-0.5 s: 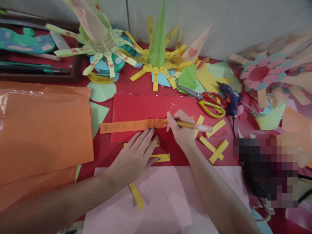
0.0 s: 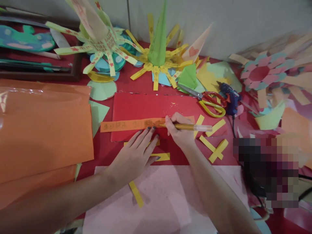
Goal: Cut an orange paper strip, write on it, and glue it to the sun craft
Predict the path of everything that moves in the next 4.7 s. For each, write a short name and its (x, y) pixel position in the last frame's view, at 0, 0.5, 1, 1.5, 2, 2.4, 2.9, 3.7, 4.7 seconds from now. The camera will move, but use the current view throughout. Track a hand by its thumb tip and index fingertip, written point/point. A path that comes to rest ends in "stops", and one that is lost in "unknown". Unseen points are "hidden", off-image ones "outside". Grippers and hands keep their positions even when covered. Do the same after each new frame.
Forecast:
gold pen: (186, 127) (190, 124) (189, 124) (195, 123) (195, 124) (197, 123) (195, 124) (196, 124) (200, 122)
right hand: (167, 116)/(174, 129) (172, 113)/(176, 125) (171, 114)/(177, 127) (174, 114)/(181, 126) (177, 112)/(181, 124) (178, 112)/(183, 124) (177, 114)/(182, 125) (175, 111)/(181, 124) (178, 114)/(185, 125)

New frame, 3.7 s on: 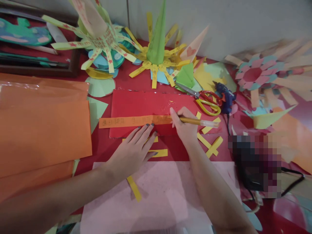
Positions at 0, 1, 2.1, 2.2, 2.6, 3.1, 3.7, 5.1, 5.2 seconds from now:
long orange paper strip: (145, 120) (146, 120) (132, 122) stops
left hand: (155, 150)/(157, 134) (156, 150)/(156, 133) (152, 146)/(151, 129) (151, 145)/(151, 130) (149, 143)/(153, 128) (149, 143)/(152, 129) stops
right hand: (173, 109)/(178, 122) (175, 111)/(182, 122) (180, 108)/(179, 120) (179, 108)/(176, 120) (173, 108)/(178, 120) (173, 110)/(177, 122) (172, 112)/(178, 124) (173, 108)/(180, 121) (174, 108)/(179, 120)

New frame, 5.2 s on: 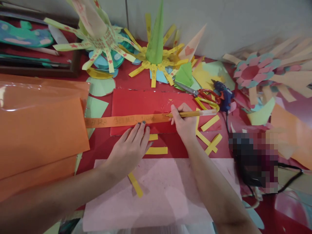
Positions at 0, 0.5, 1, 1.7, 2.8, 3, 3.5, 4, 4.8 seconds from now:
gold pen: (191, 114) (194, 114) (197, 115) (198, 115) (202, 115) (199, 115) (203, 115) (202, 114) (220, 114)
right hand: (173, 106)/(178, 118) (174, 108)/(180, 118) (176, 106)/(182, 117) (177, 107)/(182, 117) (182, 105)/(186, 116) (180, 108)/(185, 119) (183, 106)/(188, 117) (183, 107)/(187, 117) (192, 104)/(194, 115)

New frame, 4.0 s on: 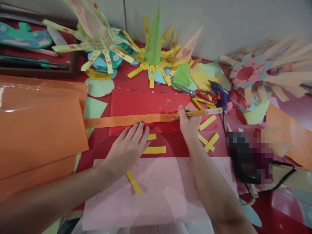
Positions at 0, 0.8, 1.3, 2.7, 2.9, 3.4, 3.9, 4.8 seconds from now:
long orange paper strip: (129, 120) (130, 120) (133, 120) hidden (92, 125) (160, 109) hidden (162, 126)
gold pen: (197, 113) (204, 112) (232, 102) (223, 112) stops
yellow paper sun craft with green cone: (152, 56) (152, 56) (152, 56) (162, 107) (165, 114) stops
left hand: (148, 140)/(149, 128) (148, 140)/(148, 128) (148, 126)/(147, 115) unknown
right hand: (180, 107)/(185, 116) (189, 104)/(191, 115) (232, 98)/(230, 97) (178, 89)/(171, 82) (198, 112)/(189, 97) (214, 144)/(210, 140) (304, 63)/(268, 66) (179, 123)/(175, 117)

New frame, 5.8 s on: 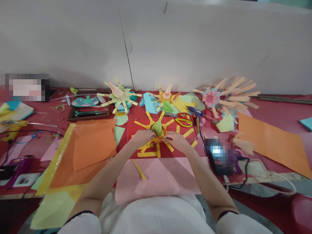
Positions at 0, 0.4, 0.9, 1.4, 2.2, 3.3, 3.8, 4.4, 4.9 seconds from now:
blue hot glue gun: (195, 112) (195, 112) (195, 112) (195, 112) (195, 112) hidden (183, 138) (178, 137) (178, 139)
right hand: (163, 139)/(163, 140) (162, 137)/(163, 139) (161, 136)/(161, 138) (190, 124)/(188, 124) (198, 126)/(198, 126) unknown

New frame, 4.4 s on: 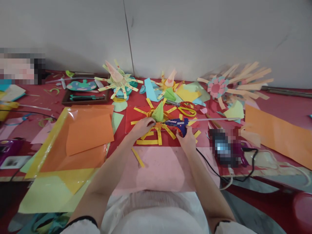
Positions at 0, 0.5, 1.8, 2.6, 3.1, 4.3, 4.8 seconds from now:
blue hot glue gun: (180, 124) (180, 125) (187, 109) (192, 114) stops
right hand: (177, 131)/(182, 127) (178, 132)/(183, 128) (186, 114)/(180, 114) (170, 119)/(169, 122) (165, 124)/(165, 125) stops

